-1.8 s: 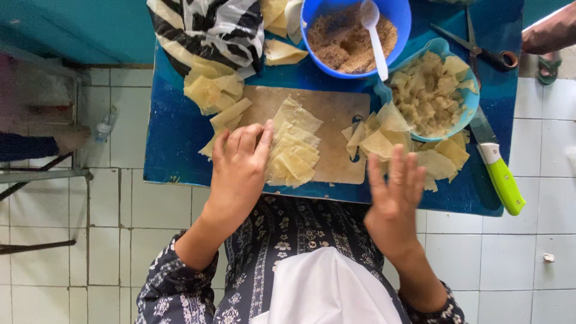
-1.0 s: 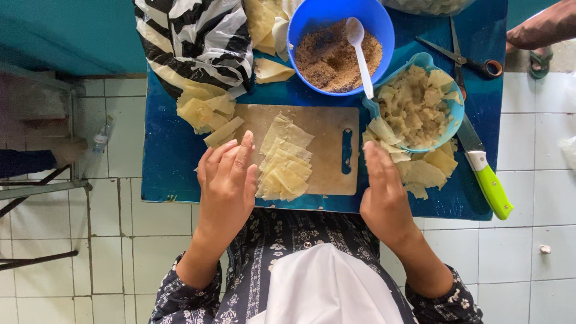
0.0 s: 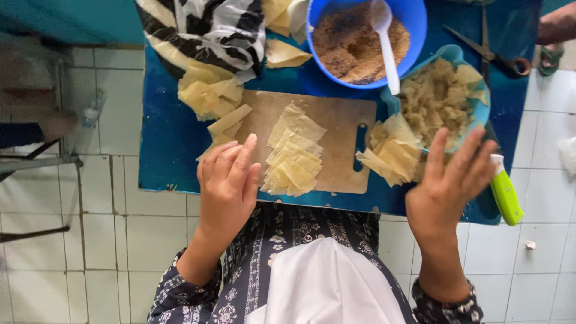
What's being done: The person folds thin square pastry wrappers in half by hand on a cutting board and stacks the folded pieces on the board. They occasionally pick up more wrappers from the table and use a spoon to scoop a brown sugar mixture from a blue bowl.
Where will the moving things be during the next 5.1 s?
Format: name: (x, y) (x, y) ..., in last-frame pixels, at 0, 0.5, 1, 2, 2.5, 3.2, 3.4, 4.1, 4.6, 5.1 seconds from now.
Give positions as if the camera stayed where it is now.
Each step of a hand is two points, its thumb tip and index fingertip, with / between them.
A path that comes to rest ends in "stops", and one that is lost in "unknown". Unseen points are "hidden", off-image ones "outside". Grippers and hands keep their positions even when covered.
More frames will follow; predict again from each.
white plastic spoon: (386, 43) (386, 43) (386, 43) (381, 38) (355, 31) (384, 50) (400, 113) (366, 201) (368, 200) (392, 137)
thin pastry wrapper: (295, 174) (298, 168) (308, 173) (337, 176) stops
left hand: (256, 166)/(253, 138) (277, 159)/(270, 160) (280, 156)/(272, 155) (315, 187)/(314, 183) (319, 185)/(319, 177) (315, 186)/(317, 174) (314, 184)/(316, 173) (320, 187)/(321, 176) (325, 187)/(324, 180) (319, 191)/(325, 181)
right hand: (436, 177)/(440, 136) (324, 196)/(307, 179) (330, 194)/(318, 190) (386, 67)/(393, 50) (376, 25)/(364, 29) (435, 41)/(419, 49) (453, 115)/(433, 121) (388, 220)/(385, 214) (395, 220)/(394, 212) (416, 41)/(414, 49)

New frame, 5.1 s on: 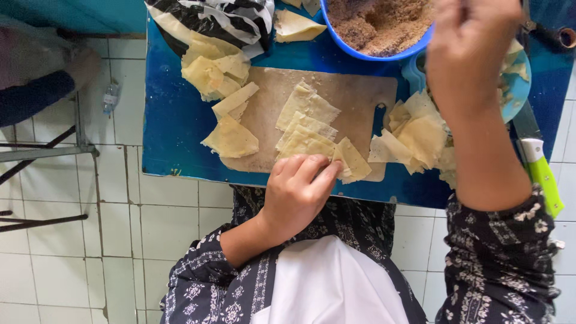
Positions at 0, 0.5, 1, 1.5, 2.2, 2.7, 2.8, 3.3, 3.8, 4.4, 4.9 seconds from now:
white plastic spoon: (418, 112) (458, 15) stops
left hand: (332, 175)/(339, 164) (335, 183)/(343, 164) (335, 184)/(350, 163) (337, 183)/(354, 162) (340, 177)/(354, 157) (332, 180)/(344, 163) (327, 184)/(341, 164) (337, 169)/(338, 164) (334, 179)/(344, 164) (333, 177)/(349, 157) (327, 165)/(332, 153)
right hand: outside/(447, 7) (367, 167)/(372, 161) (373, 169)/(378, 159) (381, 170)/(385, 157) (369, 185)/(368, 172) (366, 185)/(356, 170) (363, 184)/(357, 172) (360, 173)/(359, 166) (357, 173)/(363, 166) (356, 174)/(357, 163) (356, 172)/(356, 162)

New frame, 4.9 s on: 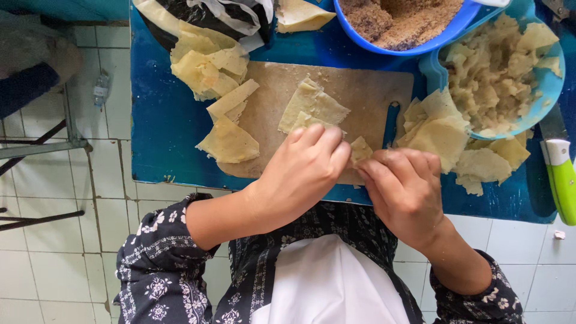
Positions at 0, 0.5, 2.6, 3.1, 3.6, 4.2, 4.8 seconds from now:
thin pastry wrapper: (311, 143) (311, 143) (311, 143) (314, 147) (336, 153) (344, 165) (356, 165)
left hand: (331, 166)/(337, 154) (338, 176)/(348, 162) (270, 118)/(261, 93) (299, 127)/(293, 122) (301, 145)/(299, 137) (302, 155)/(299, 148) (329, 189)/(340, 173)

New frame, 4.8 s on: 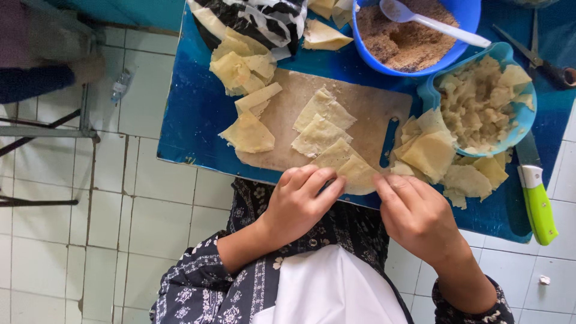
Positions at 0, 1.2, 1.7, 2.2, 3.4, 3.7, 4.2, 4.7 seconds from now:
white plastic spoon: (434, 23) (434, 23) (434, 23) (434, 23) (430, 2) (409, 26) (429, 30) (421, 42)
thin pastry wrapper: (357, 175) (351, 177) (351, 177) (359, 176) (360, 154) stops
thin pastry wrapper: (333, 157) (316, 157) (293, 142) stops
left hand: (331, 194)/(342, 179) (311, 160)/(307, 155) (267, 153)/(276, 129) (330, 187)/(342, 175) (345, 170)/(343, 161) (341, 165)/(338, 159) (334, 159)/(336, 143) (331, 161)/(334, 143)
right hand: (387, 195)/(379, 177) (326, 152)/(325, 149) (374, 177)/(376, 165) (385, 186)/(386, 177) (440, 7)/(441, 1) (423, 14)/(416, 16) (470, 16)/(449, 20) (469, 36)/(444, 38)

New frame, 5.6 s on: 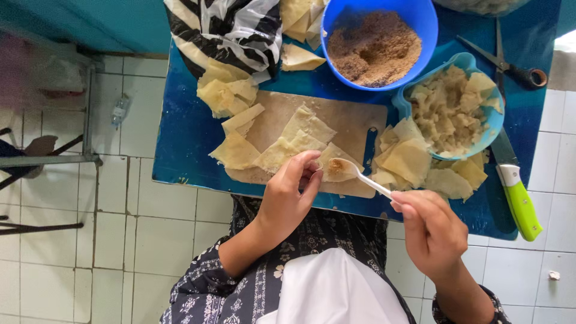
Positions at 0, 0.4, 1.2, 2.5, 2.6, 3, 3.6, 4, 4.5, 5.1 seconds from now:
white plastic spoon: (369, 182) (375, 176) (382, 54) stops
left hand: (320, 175)/(316, 152) (322, 175)/(319, 152) (330, 176)/(330, 168) (322, 191)/(331, 170) (324, 189)/(330, 171) (327, 177)/(328, 170) (322, 189)/(328, 170) (327, 179)/(326, 169) (327, 177)/(325, 160) (325, 174)/(326, 163)
right hand: (406, 199)/(403, 192) (422, 183)/(411, 181) (357, 172)/(367, 167) (348, 177)/(352, 170) (346, 176)/(351, 169) (345, 178)/(347, 169) (346, 185)/(341, 169) (348, 178)/(346, 167) (343, 181)/(341, 166) (346, 177)/(345, 166)

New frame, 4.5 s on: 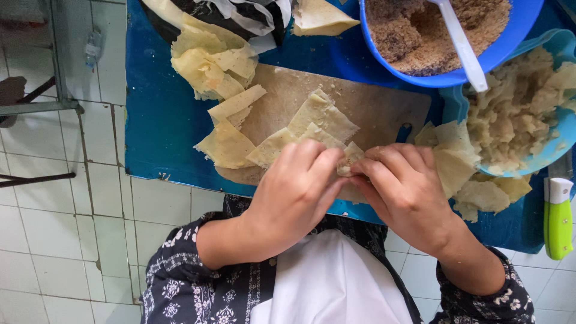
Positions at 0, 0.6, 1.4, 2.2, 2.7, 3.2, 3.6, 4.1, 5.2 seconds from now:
thin pastry wrapper: (349, 160) (354, 158) (356, 154) (352, 151) (350, 160) (354, 161) (345, 159) (358, 158) (356, 190)
left hand: (340, 183)/(340, 161) (337, 176)/(340, 163) (334, 171)/(346, 155) (332, 170)/(347, 151) (328, 182)/(341, 161) (329, 170)/(338, 149) (314, 164)/(325, 154) (319, 165)/(326, 159) (344, 204)/(356, 186)
right hand: (357, 181)/(358, 166) (363, 180)/(363, 170) (362, 175)/(362, 160) (358, 166)/(359, 153) (356, 178)/(356, 164) (357, 171)/(358, 157) (358, 168)/(358, 156) (368, 164)/(366, 155) (376, 185)/(361, 176)

